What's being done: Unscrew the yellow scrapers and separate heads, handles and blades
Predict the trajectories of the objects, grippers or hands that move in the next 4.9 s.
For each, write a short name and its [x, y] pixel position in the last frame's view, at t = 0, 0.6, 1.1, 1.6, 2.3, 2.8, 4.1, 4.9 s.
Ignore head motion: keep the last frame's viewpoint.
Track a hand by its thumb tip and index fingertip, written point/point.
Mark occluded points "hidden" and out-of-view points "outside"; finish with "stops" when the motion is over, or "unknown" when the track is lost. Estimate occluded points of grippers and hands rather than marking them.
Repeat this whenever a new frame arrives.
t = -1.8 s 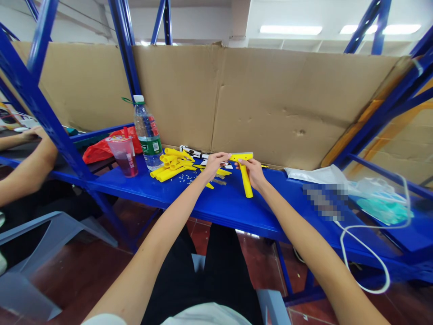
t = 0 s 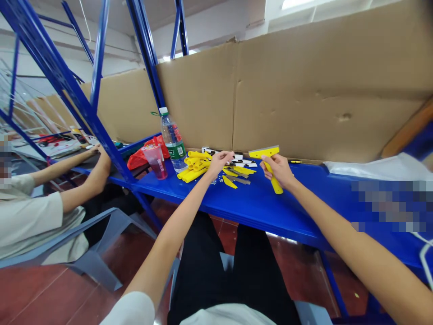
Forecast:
left hand: [236, 153]/[234, 157] [223, 182]/[222, 181] [223, 179]/[222, 180] [211, 179]/[213, 180] [214, 179]/[215, 181] [212, 178]/[213, 178] [216, 180]/[215, 181] [220, 165]/[221, 168]

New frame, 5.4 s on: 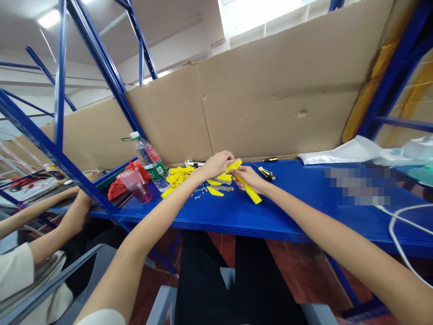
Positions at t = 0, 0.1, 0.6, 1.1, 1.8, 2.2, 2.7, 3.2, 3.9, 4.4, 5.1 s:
left hand: [231, 161]/[232, 163] [233, 163]/[234, 165] [232, 170]/[235, 171] [233, 167]/[234, 169] [229, 173]/[228, 174] [230, 172]/[230, 170] stops

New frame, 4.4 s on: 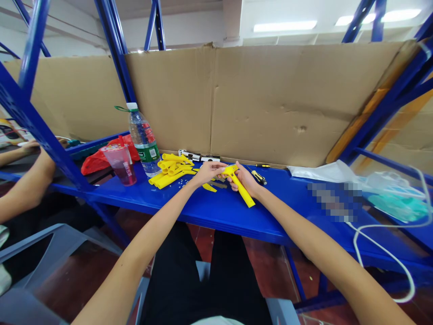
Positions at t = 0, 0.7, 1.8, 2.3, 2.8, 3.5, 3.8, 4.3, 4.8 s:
yellow scraper: [237, 182] [238, 182] [238, 181] [238, 180] [241, 172] [240, 169] [239, 163] [234, 162] [203, 179]
left hand: [227, 170]/[228, 168] [226, 169]/[228, 166] [223, 159]/[228, 166] [226, 168]/[230, 161] [240, 172]/[246, 157] [241, 175]/[249, 158] [234, 174]/[247, 155] [226, 175]/[243, 156] [192, 193]/[213, 176]
right hand: [232, 162]/[227, 172] [231, 167]/[228, 171] [227, 168]/[230, 171] [229, 166]/[233, 172] [238, 159]/[237, 163] [241, 157]/[238, 163] [239, 161]/[234, 158] [233, 169]/[226, 161] [220, 172]/[214, 167]

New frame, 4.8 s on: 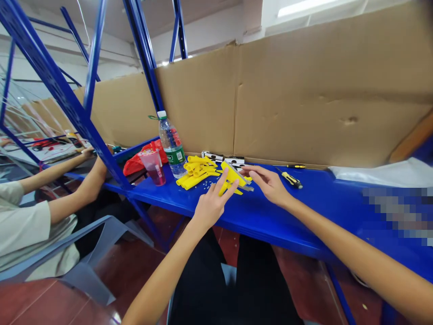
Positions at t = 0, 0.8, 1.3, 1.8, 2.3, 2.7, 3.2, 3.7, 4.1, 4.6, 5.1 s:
yellow scraper: [229, 181] [193, 183] [189, 182] [191, 185] [191, 187] [192, 188] [194, 188] [193, 186] [194, 187] [196, 187] [192, 186]
left hand: [217, 195]/[240, 178] [197, 185]/[189, 168] [190, 184]/[187, 169] [191, 184]/[187, 171] [191, 185]/[189, 173] [194, 185]/[192, 173] [197, 183]/[197, 173] [196, 182]/[197, 173] [198, 183]/[198, 174] [198, 183]/[198, 174] [193, 185]/[192, 172]
right hand: [247, 174]/[240, 169] [215, 182]/[215, 183] [216, 189]/[216, 192] [212, 165]/[212, 169] [193, 164]/[193, 166] [193, 168]/[193, 169] [195, 169]/[196, 169] [194, 168]/[196, 168] [196, 168]/[198, 170] [197, 169]/[201, 170] [245, 136]/[253, 137]

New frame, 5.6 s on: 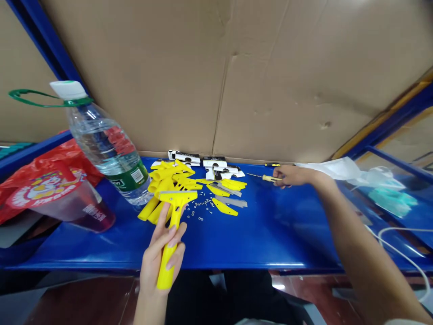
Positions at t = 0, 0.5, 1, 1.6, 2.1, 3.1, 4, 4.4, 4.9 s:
yellow scraper: [173, 228] [173, 229] [173, 228] [174, 228] [177, 228] [190, 236] [190, 239] stops
black and yellow screwdriver: [271, 179] [215, 149] [189, 173] [181, 182] [173, 187] [197, 190] [220, 222] [218, 208] [221, 202]
left hand: [175, 227]/[164, 199] [175, 226]/[166, 199] [175, 228]/[166, 199] [177, 228]/[166, 199] [181, 229]/[172, 201] [194, 235]/[184, 207] [195, 242]/[183, 209] [194, 241]/[182, 209] [192, 239]/[181, 209]
right hand: [268, 187]/[277, 184] [216, 156]/[217, 140] [192, 181]/[190, 167] [187, 190]/[181, 175] [178, 193]/[168, 175] [190, 198]/[186, 192] [207, 226]/[201, 220] [204, 217]/[200, 199] [201, 215]/[197, 187]

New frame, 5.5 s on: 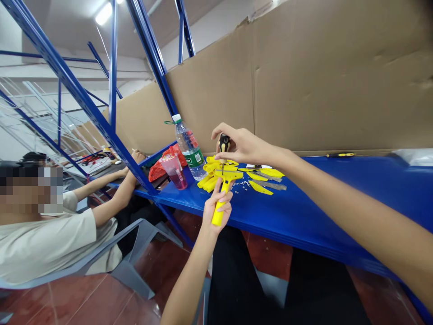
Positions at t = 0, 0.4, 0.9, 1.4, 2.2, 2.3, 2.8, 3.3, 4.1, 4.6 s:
black and yellow screwdriver: [224, 148] [226, 148] [223, 151] [224, 150] [224, 152] [223, 151] [221, 151] [221, 150] [227, 151] [282, 137]
left hand: [224, 193]/[220, 174] [223, 192]/[220, 174] [222, 192]/[219, 175] [223, 192]/[218, 175] [229, 195]/[227, 179] [231, 195]/[229, 181] [231, 195]/[228, 182] [229, 194]/[227, 179] [230, 195]/[227, 180] [229, 197]/[221, 173]
right hand: [217, 158]/[215, 143] [218, 158]/[216, 142] [218, 159]/[214, 146] [217, 159]/[214, 147] [220, 163]/[216, 149] [218, 164]/[214, 149] [219, 162]/[210, 143] [218, 162]/[212, 143] [222, 164]/[219, 137] [263, 143]/[288, 116]

